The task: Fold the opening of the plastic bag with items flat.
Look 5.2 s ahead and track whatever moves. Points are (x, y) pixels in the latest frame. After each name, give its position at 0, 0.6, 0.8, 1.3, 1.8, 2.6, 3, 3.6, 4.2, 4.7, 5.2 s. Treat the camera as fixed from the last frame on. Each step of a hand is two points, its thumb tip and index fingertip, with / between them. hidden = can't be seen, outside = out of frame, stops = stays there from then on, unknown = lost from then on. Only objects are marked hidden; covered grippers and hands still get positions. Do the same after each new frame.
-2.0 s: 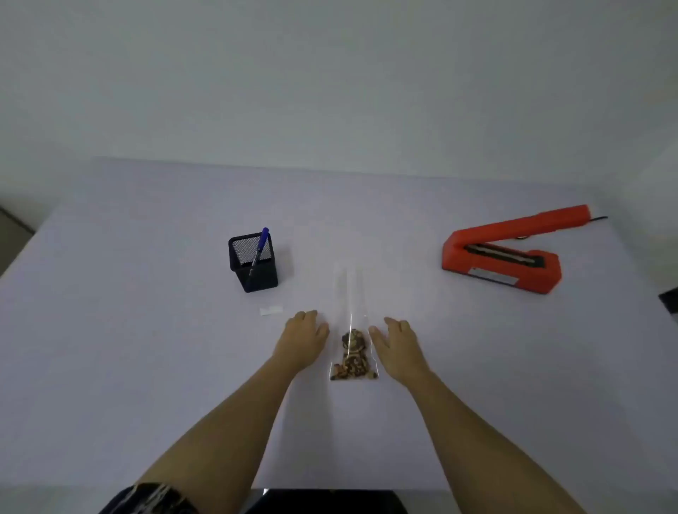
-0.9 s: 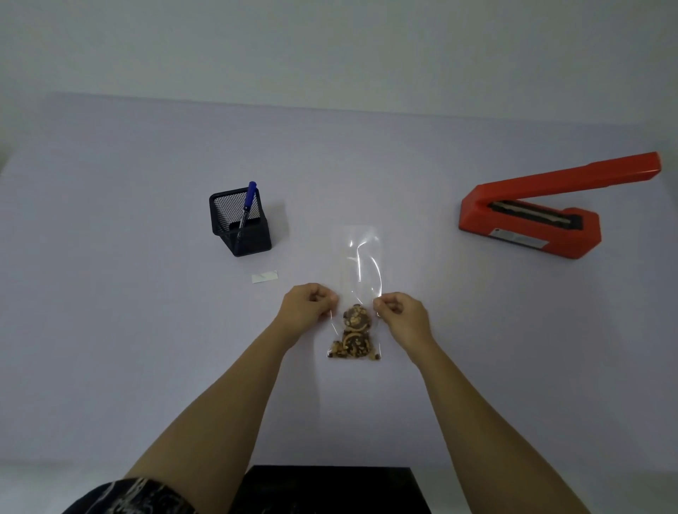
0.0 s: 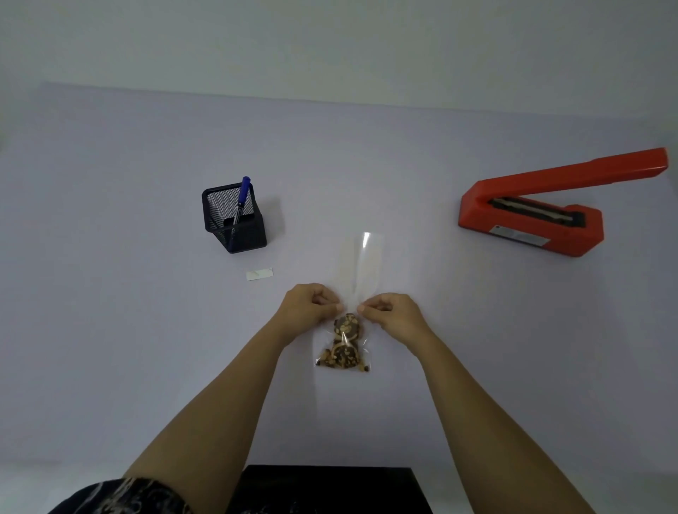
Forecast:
left hand: (343, 309)/(338, 306) (337, 305)/(335, 293) (338, 302)/(343, 297) (332, 302)/(337, 297) (338, 300)/(338, 261) (333, 301)/(344, 288) (337, 300)/(347, 275) (340, 301)/(349, 250) (340, 300)/(345, 250) (333, 302)/(342, 290) (340, 300)/(349, 249)
right hand: (358, 309)/(360, 308) (359, 306)/(373, 288) (362, 305)/(354, 299) (365, 300)/(357, 294) (363, 297)/(357, 283) (364, 300)/(359, 289) (362, 297)/(354, 276) (360, 296)/(361, 247) (362, 297)/(366, 245) (364, 296)/(355, 284) (359, 297)/(363, 247)

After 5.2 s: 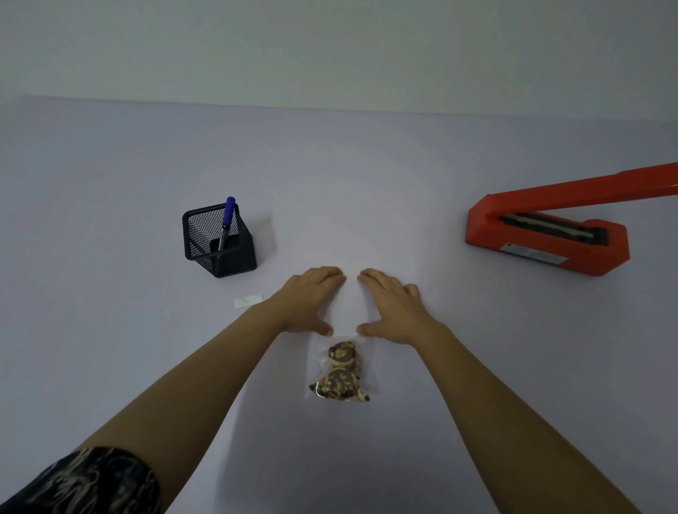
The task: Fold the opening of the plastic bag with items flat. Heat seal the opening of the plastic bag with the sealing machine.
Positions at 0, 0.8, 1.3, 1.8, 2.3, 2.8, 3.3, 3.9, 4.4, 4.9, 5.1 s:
clear plastic bag with dried items: (342, 342) (353, 349) (353, 349) (353, 349) (353, 349) (353, 349) (353, 349) (343, 348) (417, 363) (515, 375) (530, 369)
red heat sealing machine: (547, 238) (547, 238) (547, 238) (530, 236) (529, 249) (530, 298) (544, 299) stops
left hand: (335, 329)/(345, 271) (340, 311)/(344, 262) (417, 288)/(424, 236) (505, 244)/(478, 217) (494, 260)/(478, 231) (470, 295)/(464, 253) (352, 290)/(334, 266) (333, 325)/(324, 320) (406, 335)/(409, 339) (496, 342)/(504, 360) (510, 333)/(513, 352)
right hand: (356, 326)/(359, 270) (362, 305)/(369, 259) (434, 292)/(466, 251) (581, 283)/(637, 261) (574, 307)/(614, 277) (562, 375)/(610, 346) (441, 352)/(441, 337) (356, 326)/(361, 316) (433, 348)/(440, 337) (531, 369)/(526, 364) (553, 361)/(544, 358)

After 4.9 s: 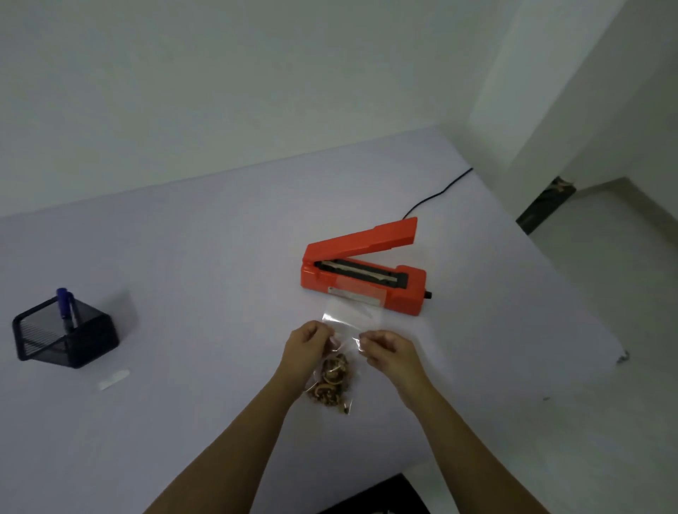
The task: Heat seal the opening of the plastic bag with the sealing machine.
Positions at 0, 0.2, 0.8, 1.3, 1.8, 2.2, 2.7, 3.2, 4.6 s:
clear plastic bag with dried items: (341, 350) (353, 340) (353, 338) (354, 334) (354, 333) (350, 332) (351, 329) stops
left hand: (331, 329)/(336, 341) (338, 318)/(345, 332) (335, 314)/(344, 328) (336, 311)/(344, 326) (336, 310)/(344, 324) (335, 309)/(344, 324) (335, 316)/(346, 321) stops
right hand: (361, 340)/(360, 338) (374, 327)/(369, 328) (392, 182)/(393, 164) (393, 210)/(397, 196) (405, 235)/(409, 225) (405, 253)/(407, 245) (406, 253)/(411, 281) (407, 256)/(407, 278) (410, 257)/(399, 265)

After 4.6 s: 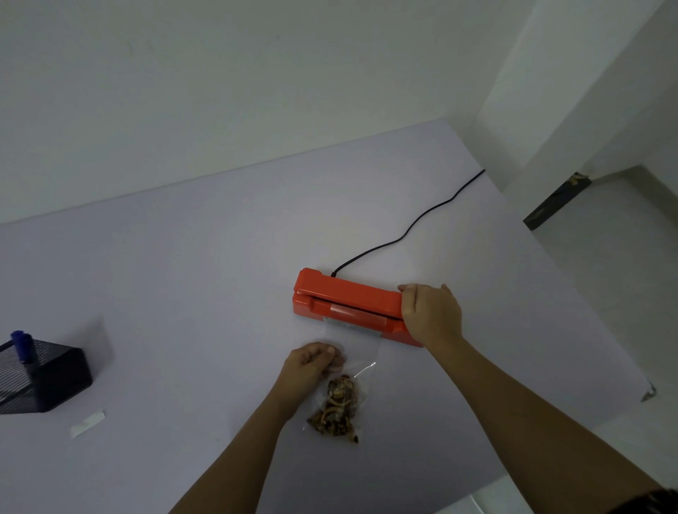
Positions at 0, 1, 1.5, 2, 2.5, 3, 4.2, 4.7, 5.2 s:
clear plastic bag with dried items: (343, 375) (344, 374) (345, 374) (346, 375) (345, 376) (344, 375) (353, 351) (368, 346) (372, 348)
left hand: (331, 351)/(342, 355) (331, 351)/(342, 353) (330, 350)/(342, 353) (330, 351)/(342, 352) (330, 351)/(343, 352) (333, 350)/(343, 352) (333, 320)/(337, 327) (334, 314)/(342, 330) (347, 313)/(352, 326)
right hand: (415, 285)/(403, 289) (414, 285)/(403, 286) (414, 266)/(410, 251) (392, 270)/(399, 224) (343, 250)/(350, 207) (373, 211)/(370, 184) (398, 333)/(418, 284) stops

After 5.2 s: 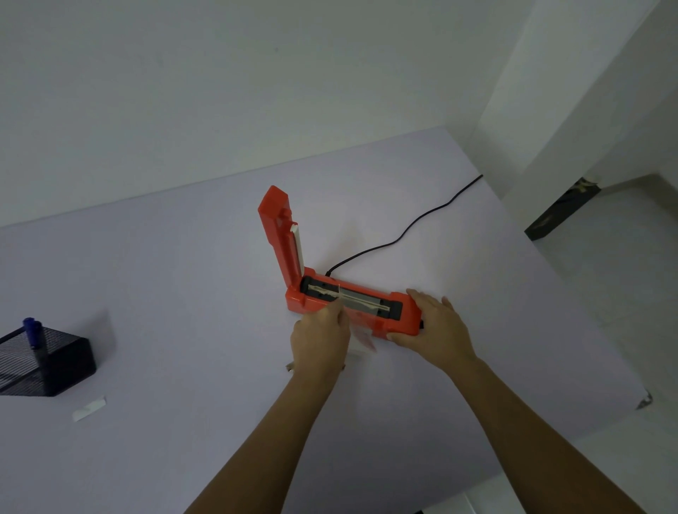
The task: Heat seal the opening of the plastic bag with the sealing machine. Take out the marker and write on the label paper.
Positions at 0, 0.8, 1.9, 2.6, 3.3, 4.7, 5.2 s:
clear plastic bag with dried items: (355, 342) (365, 346) (254, 411) (217, 448) (204, 446) stops
red heat sealing machine: (354, 306) (353, 303) (370, 288) stops
blue marker: (35, 342) (35, 342) (35, 342) (35, 342) (35, 342) outside (50, 304)
left hand: (335, 309)/(340, 323) (356, 300)/(350, 305) (230, 374)/(239, 389) (190, 394)/(191, 407) (39, 420)/(52, 410) outside outside/(21, 367)
right hand: (386, 333)/(408, 286) (386, 334)/(409, 287) (287, 376)/(280, 375) (237, 382)/(240, 378) (191, 358)/(189, 355) outside (40, 287)/(27, 323)

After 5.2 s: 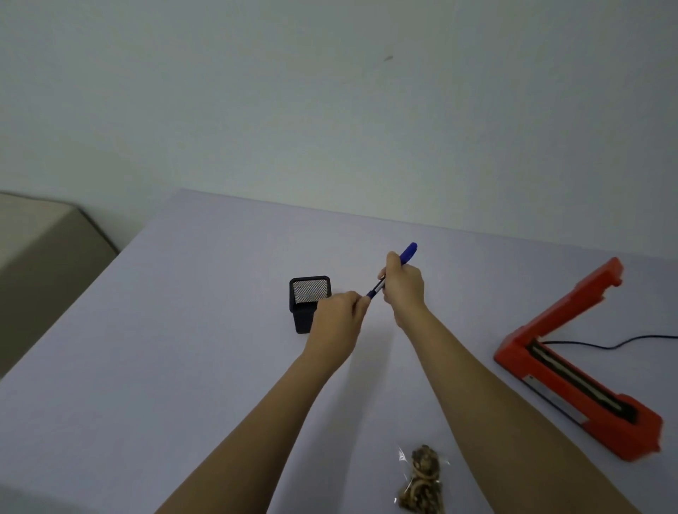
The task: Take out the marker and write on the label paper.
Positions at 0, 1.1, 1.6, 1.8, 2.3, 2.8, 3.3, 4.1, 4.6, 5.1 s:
blue marker: (390, 272) (386, 331) (374, 342) (368, 350) (358, 350) (358, 350) (361, 354) (359, 350) (352, 351) (352, 350)
small blue marker cap: hidden (251, 377) (256, 368) (258, 364) (249, 352) stops
left hand: (365, 293)/(361, 305) (248, 378)/(247, 384) (268, 370)/(262, 361) (264, 361)/(255, 355) (249, 352)/(244, 339) (254, 355)/(246, 344) (314, 359)/(314, 342) (315, 353)/(311, 362) (315, 357)/(312, 358) (308, 352)/(309, 351)
right hand: (391, 259)/(379, 278) (365, 312)/(370, 326) (346, 332)/(352, 338) (342, 337)/(346, 344) (333, 335)/(334, 343) (336, 335)/(333, 347) (333, 335)/(333, 344) (332, 332)/(333, 349) (330, 336)/(331, 354) (328, 337)/(332, 356)

